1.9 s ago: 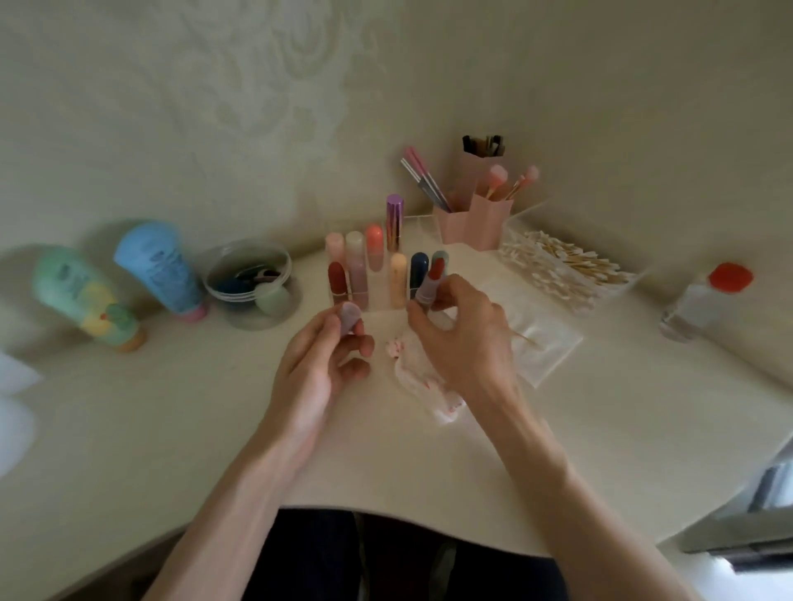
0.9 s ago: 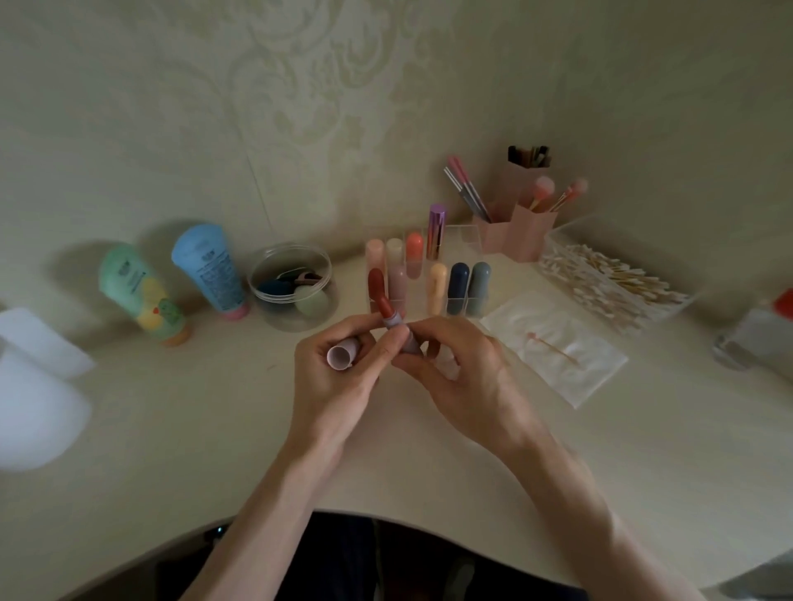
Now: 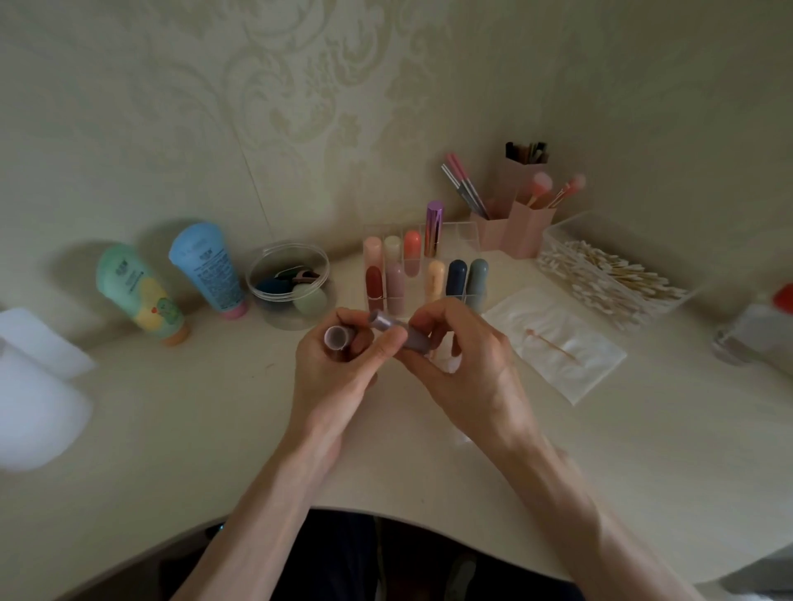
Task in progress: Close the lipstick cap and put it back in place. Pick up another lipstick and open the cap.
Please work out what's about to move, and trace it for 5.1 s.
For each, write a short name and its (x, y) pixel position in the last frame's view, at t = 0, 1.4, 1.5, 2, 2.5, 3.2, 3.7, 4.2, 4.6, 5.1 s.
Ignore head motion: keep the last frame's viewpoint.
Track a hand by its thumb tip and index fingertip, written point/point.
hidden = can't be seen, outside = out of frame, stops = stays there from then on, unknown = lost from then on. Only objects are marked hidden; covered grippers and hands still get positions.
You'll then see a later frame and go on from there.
lavender lipstick tube: (403, 333) (424, 282) (424, 283) (418, 301) stops
lavender lipstick cap: (338, 338) (408, 263) (411, 259) (415, 275) stops
pink lipstick tube: (395, 300) hidden hidden hidden (406, 283) (435, 322) (424, 318) (406, 323) (393, 319) (390, 315)
pink lipstick cap: (394, 273) hidden hidden hidden (383, 259) (349, 329) (334, 353) hidden hidden hidden
left hand: (404, 333)/(387, 328) (416, 278)/(408, 245) (418, 273)/(412, 241) (421, 289)/(414, 256) (398, 263)/(391, 238) (355, 325)/(353, 303) (385, 337)/(374, 309) (390, 319)/(388, 303) (384, 316)/(387, 306) (383, 319)/(389, 303)
right hand: (397, 345)/(421, 334) (463, 322)/(459, 294) (465, 322)/(461, 294) (468, 324)/(464, 295) (444, 322)/(452, 293) (431, 337)/(440, 315) (416, 335)/(420, 312) (420, 336)/(420, 329) (418, 329)/(408, 324) (421, 326)/(414, 337)

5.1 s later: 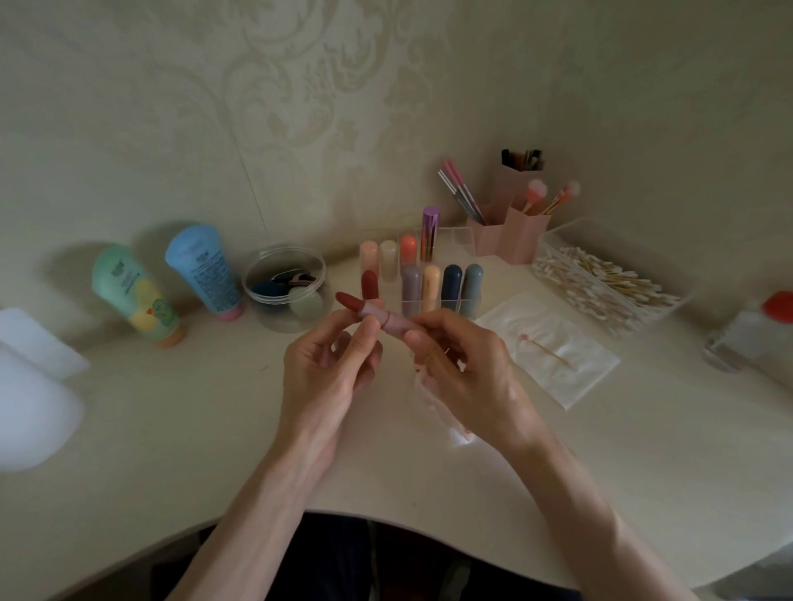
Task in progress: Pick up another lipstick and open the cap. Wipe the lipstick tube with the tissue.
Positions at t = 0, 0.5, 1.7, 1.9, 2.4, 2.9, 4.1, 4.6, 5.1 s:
pink lipstick tube: (385, 318) (356, 319) (381, 319) (377, 318) (381, 318) (408, 325) (413, 327) (424, 324) (430, 323)
lipstick-stained white tissue: (444, 406) (444, 406) (437, 377) (433, 381) (444, 377) (450, 356) (437, 361) (443, 355) (448, 357)
left hand: (378, 322)/(384, 307) (379, 329)/(384, 331) (392, 333)/(398, 340) (386, 328)/(394, 340) (391, 334)/(402, 345) (415, 365)/(401, 355) (404, 352)/(411, 362) (420, 370)/(412, 356) (416, 356)/(422, 347)
right hand: (416, 330)/(409, 340) (458, 331)/(451, 325) (432, 364)/(424, 360) (427, 376)/(412, 365) (426, 358)/(432, 359) (427, 357)/(447, 318) (419, 341)/(411, 354) (426, 329)/(419, 350) (429, 324)/(423, 339)

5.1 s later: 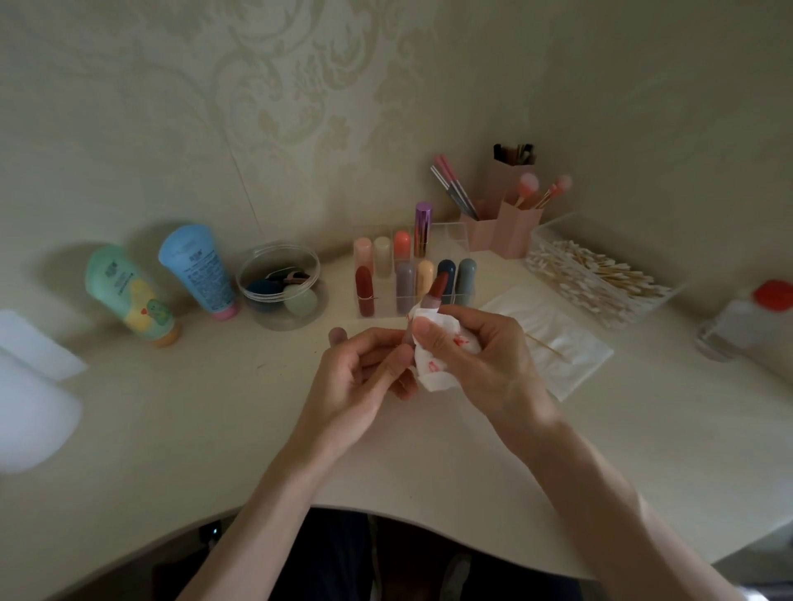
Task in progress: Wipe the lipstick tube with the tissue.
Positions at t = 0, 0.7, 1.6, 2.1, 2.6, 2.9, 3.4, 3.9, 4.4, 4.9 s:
pink lipstick tube: (424, 317) (425, 313) (416, 321) (414, 319) (413, 322) stops
lipstick-stained white tissue: (441, 351) (442, 349) (433, 360) stops
left hand: (410, 351)/(416, 342) (414, 352)/(412, 329) (399, 355)/(409, 365) (397, 356)/(404, 355) (415, 368)/(402, 349) (393, 350)/(393, 363) (413, 366)/(389, 351) (392, 355)/(411, 351) (416, 370)/(392, 358) (417, 364)/(400, 343)
right hand: (423, 318)/(417, 334) (424, 319)/(418, 327) (414, 330)/(407, 344) (415, 327)/(407, 339) (414, 328)/(409, 333) (410, 334)/(401, 342) (407, 330)/(403, 353) (415, 335)/(411, 341) (405, 336)/(405, 338) (408, 334)/(406, 335)

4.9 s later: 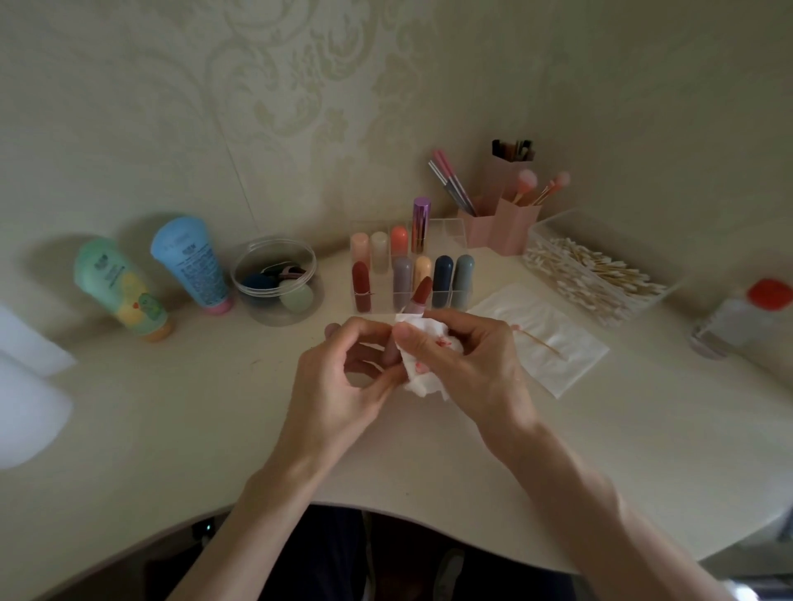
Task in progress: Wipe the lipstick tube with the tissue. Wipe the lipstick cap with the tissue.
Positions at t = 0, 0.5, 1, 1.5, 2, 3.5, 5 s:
pink lipstick tube: (406, 320) (411, 319) (410, 318) (394, 332) (403, 315) (410, 302) (408, 300)
pink lipstick cap: (332, 331) (332, 331) (332, 331) (332, 331) (332, 331) (332, 331) (370, 337)
lipstick-stained white tissue: (426, 354) (431, 354) (429, 355) (434, 355) (467, 343) (466, 344) (433, 359)
left hand: (414, 360)/(398, 339) (411, 360)/(396, 335) (402, 358)/(397, 330) (389, 365)/(400, 354) (406, 351)/(402, 332) (416, 314)/(403, 323) (375, 349)/(366, 331)
right hand: (405, 330)/(403, 331) (409, 329)/(408, 331) (405, 331)/(406, 328) (413, 339)/(416, 338) (449, 314)/(456, 317) (459, 322)/(456, 319) (414, 338)/(411, 341)

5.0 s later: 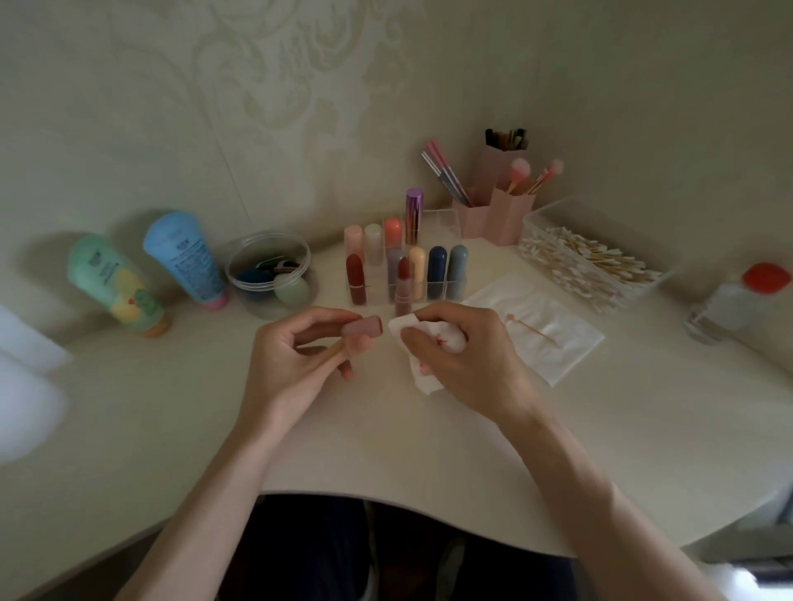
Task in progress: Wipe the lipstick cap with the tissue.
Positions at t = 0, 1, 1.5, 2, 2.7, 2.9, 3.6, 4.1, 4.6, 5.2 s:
lipstick-stained white tissue: (428, 349) (398, 373) (388, 382) (377, 351) (391, 355) (387, 359) (386, 356) (381, 360) (385, 359) (391, 350)
left hand: (368, 340)/(360, 323) (358, 337)/(352, 324) (356, 337)/(352, 322) (356, 336)/(353, 324) (348, 325)/(373, 329) (345, 323)/(368, 330) (368, 352)/(366, 332) (353, 331)/(373, 335) (356, 333)/(374, 336) (363, 344)/(360, 319)
right hand: (408, 329)/(405, 332) (390, 341)/(373, 321) (382, 347)/(375, 326) (383, 346)/(379, 320) (389, 346)/(382, 331) (382, 349)/(375, 334) (387, 344)/(377, 335) (381, 348)/(380, 339) (378, 346)/(374, 345) (381, 339)/(375, 335)

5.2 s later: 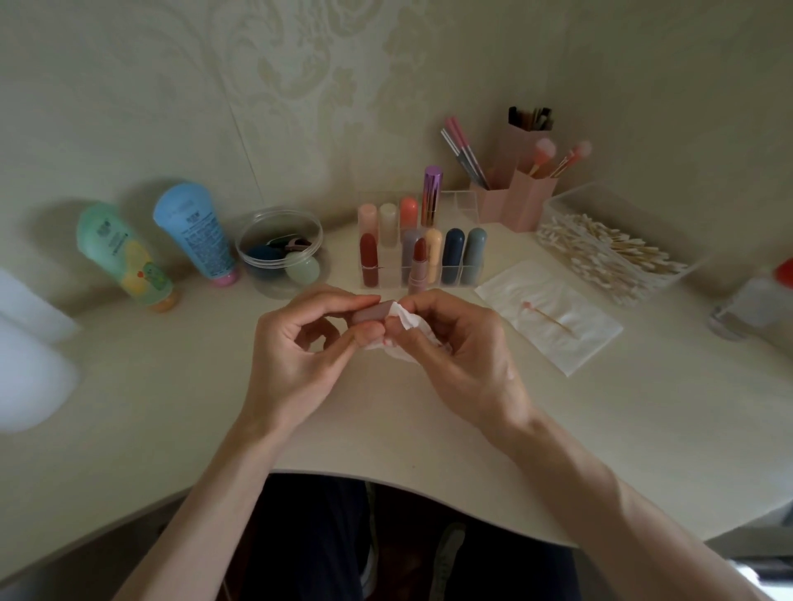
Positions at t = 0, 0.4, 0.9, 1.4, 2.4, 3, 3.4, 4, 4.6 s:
left hand: (377, 326)/(374, 300) (370, 314)/(387, 330) (382, 331)/(369, 315) (380, 331)/(378, 306) (368, 312)/(387, 299) (372, 318)/(385, 312) (375, 319)/(388, 311) (378, 325)/(387, 302) (371, 317)/(386, 309)

